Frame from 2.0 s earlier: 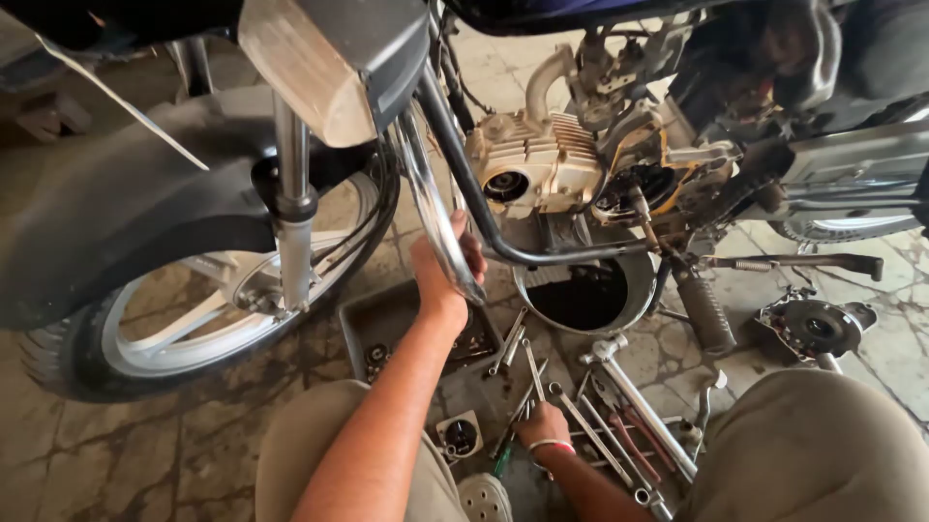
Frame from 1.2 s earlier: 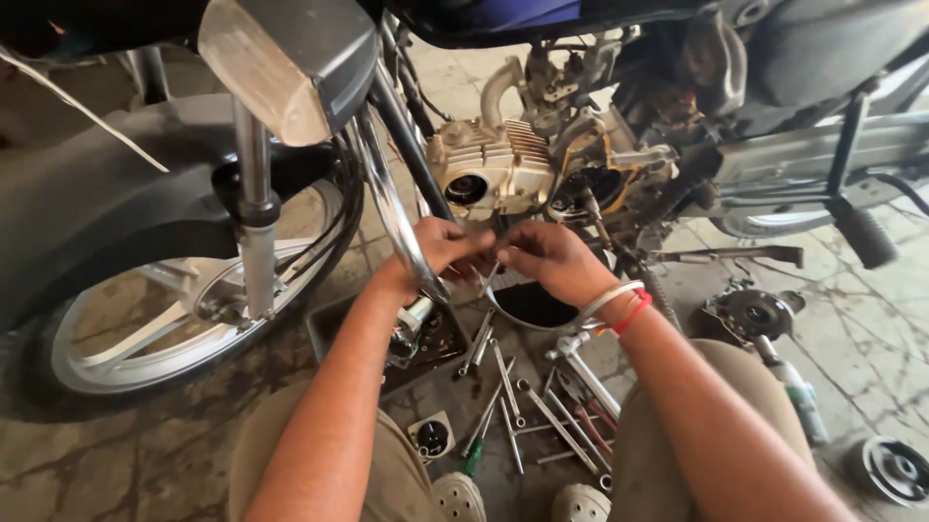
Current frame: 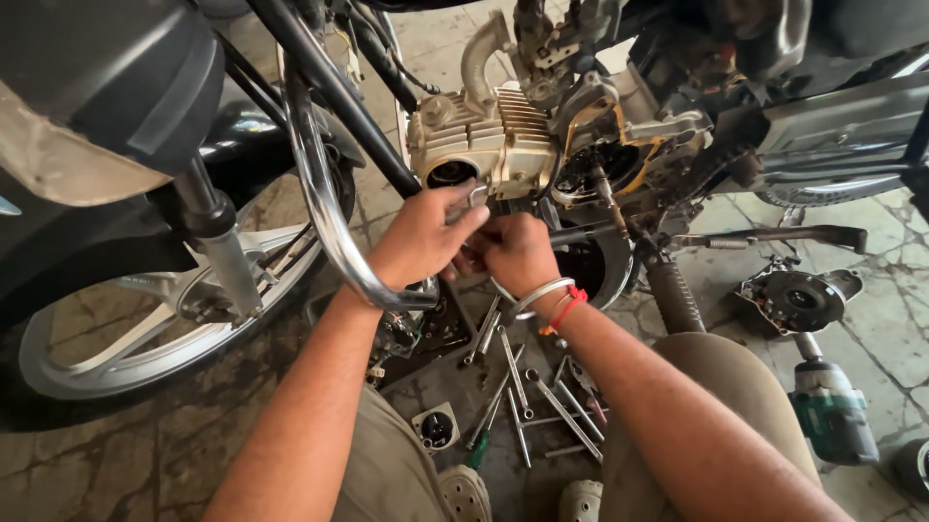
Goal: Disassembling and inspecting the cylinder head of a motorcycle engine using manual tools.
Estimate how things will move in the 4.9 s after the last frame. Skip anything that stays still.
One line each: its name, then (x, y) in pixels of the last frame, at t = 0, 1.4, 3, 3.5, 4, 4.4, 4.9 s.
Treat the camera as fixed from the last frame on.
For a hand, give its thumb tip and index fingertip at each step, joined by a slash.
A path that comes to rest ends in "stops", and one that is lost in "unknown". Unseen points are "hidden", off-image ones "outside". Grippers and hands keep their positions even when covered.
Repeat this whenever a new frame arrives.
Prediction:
small L-shaped hex key: (476, 196) (483, 204) hidden hidden (472, 513) stops
T-handle socket wrench: (566, 449) (566, 449) (566, 449) hidden hidden hidden (555, 363)
left hand: (482, 211)/(478, 186) (490, 222)/(486, 203) (449, 193)/(459, 193) (320, 209)/(376, 220) (314, 208)/(366, 224) (338, 244)/(363, 253) (464, 320)/(485, 343)

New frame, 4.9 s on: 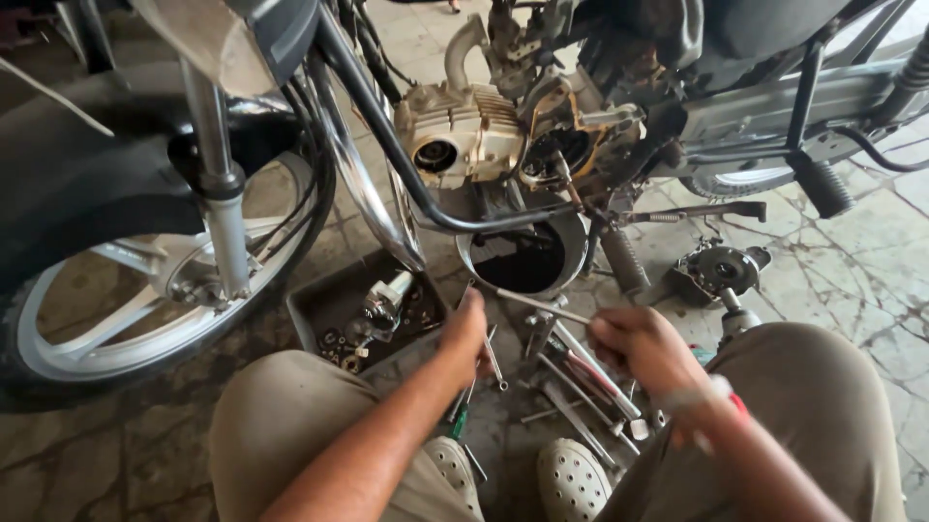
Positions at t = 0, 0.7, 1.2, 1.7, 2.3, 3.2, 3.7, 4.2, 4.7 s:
T-handle socket wrench: (549, 307) (543, 293) (544, 248) (528, 251) (525, 242) (548, 246) (535, 237) stops
left hand: (462, 284)/(480, 309) (505, 203)/(509, 209) (526, 173)/(521, 181) (515, 177)/(515, 185) (651, 332)/(618, 322) (566, 320)/(575, 328) (532, 226)/(543, 244) (533, 212)/(547, 220) (533, 191)/(539, 190)
right hand: (592, 329)/(596, 357) (535, 360)/(548, 352) (566, 281)/(555, 296) (543, 281)/(534, 299) (574, 334)/(557, 313) (572, 322)/(578, 295) (574, 316)/(575, 275) (546, 262)/(527, 280) (549, 260)/(532, 267)

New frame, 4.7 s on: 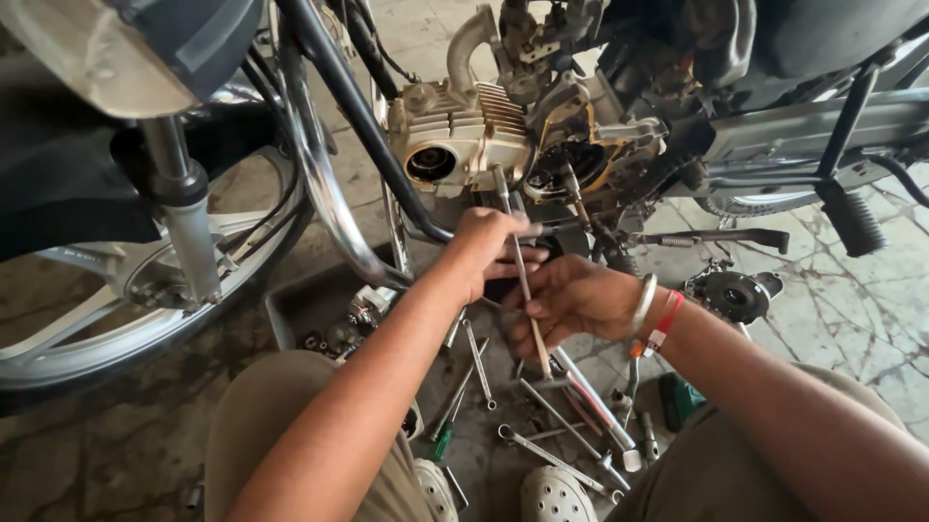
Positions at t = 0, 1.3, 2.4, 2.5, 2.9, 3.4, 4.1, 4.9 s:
small L-shaped hex key: (456, 487) (456, 487) (456, 487) (456, 487) (456, 487) (456, 487) (456, 487) (427, 378)
T-handle socket wrench: (523, 276) (526, 297) (516, 437) (510, 434) (498, 403) (506, 416) (482, 342) (495, 367)
small engine bolt: hidden (489, 181) (332, 366) (334, 363) hidden hidden hidden hidden
left hand: (519, 220)/(526, 219) (489, 169)/(497, 176) (327, 353)/(312, 363) (321, 362)/(305, 362) (328, 369)/(315, 373) (362, 297)/(344, 301) (335, 222)/(342, 233) (265, 238)/(342, 240)
right hand: (531, 304)/(512, 308) (525, 321)/(518, 320) (534, 428)/(537, 449) (528, 427)/(535, 449) (513, 437)/(511, 446) (496, 426)/(495, 420) (514, 376)/(516, 363) (424, 464)/(440, 452)

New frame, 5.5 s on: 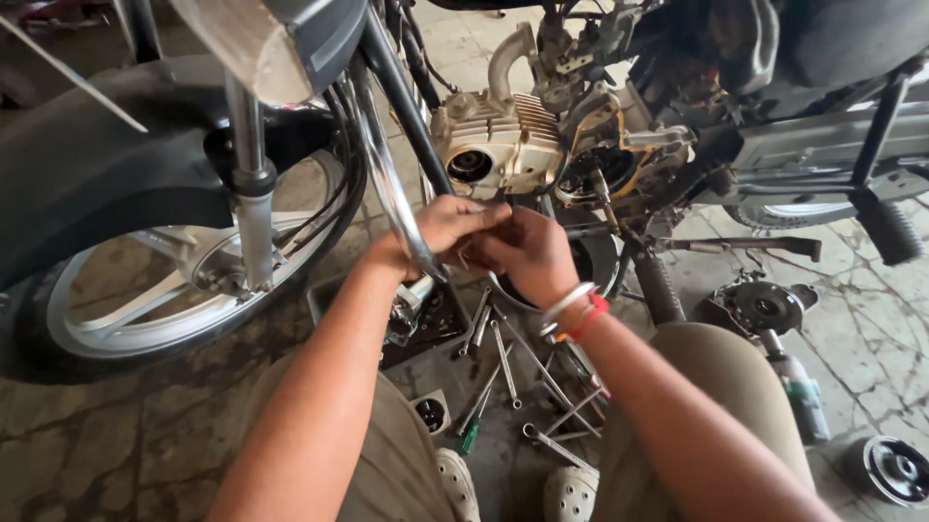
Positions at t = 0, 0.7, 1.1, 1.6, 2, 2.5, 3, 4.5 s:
small L-shaped hex key: (464, 252) (491, 181) (481, 179) (474, 191) (516, 220) (516, 214) (495, 173) (490, 178)
left hand: (500, 209)/(508, 227) (484, 184)/(493, 218) (480, 184)/(488, 217) (476, 199)/(492, 215) (499, 229)/(503, 226) (505, 214)/(516, 199) (495, 166)/(487, 167) (497, 194)/(484, 192)
right hand: (487, 241)/(490, 230) (508, 172)/(515, 168) (503, 176)/(508, 168) (494, 181)/(503, 172) (511, 228)/(513, 235) (514, 227)/(521, 218) (492, 208)/(493, 210) (487, 207)/(486, 222)

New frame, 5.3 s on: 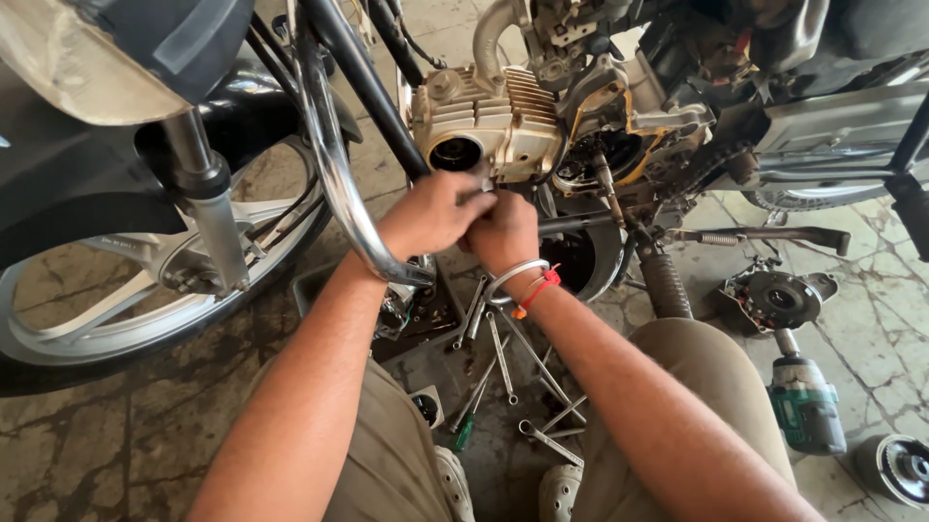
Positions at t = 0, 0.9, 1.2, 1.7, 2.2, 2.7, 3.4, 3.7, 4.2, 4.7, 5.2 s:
small L-shaped hex key: (486, 187) hidden hidden hidden hidden (700, 267) (468, 178) (479, 171) (481, 174) (479, 170) (476, 164)
left hand: (491, 201)/(488, 189) (406, 167)/(425, 198) (324, 170)/(388, 202) (313, 205)/(317, 237) (300, 207)/(332, 241) (581, 237)/(567, 224) (470, 170)/(463, 178) (475, 166)/(472, 182) (476, 169)/(473, 181) (479, 164)/(471, 180) (470, 169)/(470, 176)
right hand: (475, 206)/(478, 208) (615, 283)/(616, 288) (769, 314)/(761, 300) (619, 367)/(619, 362) (615, 367)/(620, 357) (723, 301)/(725, 288) (485, 213)/(488, 205) (485, 208)/(489, 202) (486, 212)/(489, 209) (480, 215)/(479, 206) (476, 122)/(483, 117)

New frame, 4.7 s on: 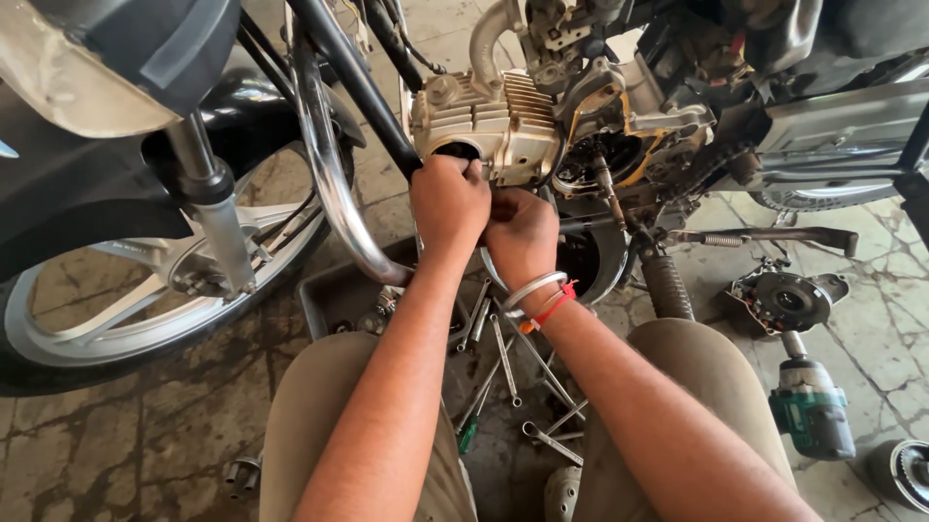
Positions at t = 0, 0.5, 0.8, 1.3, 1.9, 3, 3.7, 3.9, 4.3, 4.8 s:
small L-shaped hex key: (480, 166) (476, 160) (462, 159) (480, 140) (507, 110) (457, 181) (453, 181) (452, 182) (453, 187) (505, 183)
left hand: (480, 160)/(472, 177) (471, 165)/(471, 172) (477, 175)/(468, 178) (488, 176)/(480, 172) (482, 159)/(486, 176) (452, 192)/(466, 210) (453, 191)/(461, 209) (453, 190)/(460, 206) (458, 195)/(468, 213) (486, 169)/(493, 175)
right hand: (481, 211)/(481, 202) (476, 117)/(482, 112) (466, 115)/(477, 109) (462, 127)/(479, 119) (538, 74)/(546, 83) (473, 178)/(486, 173) (477, 171)/(489, 170) (471, 179)/(486, 174) (466, 176)/(480, 172) (537, 170)/(513, 167)

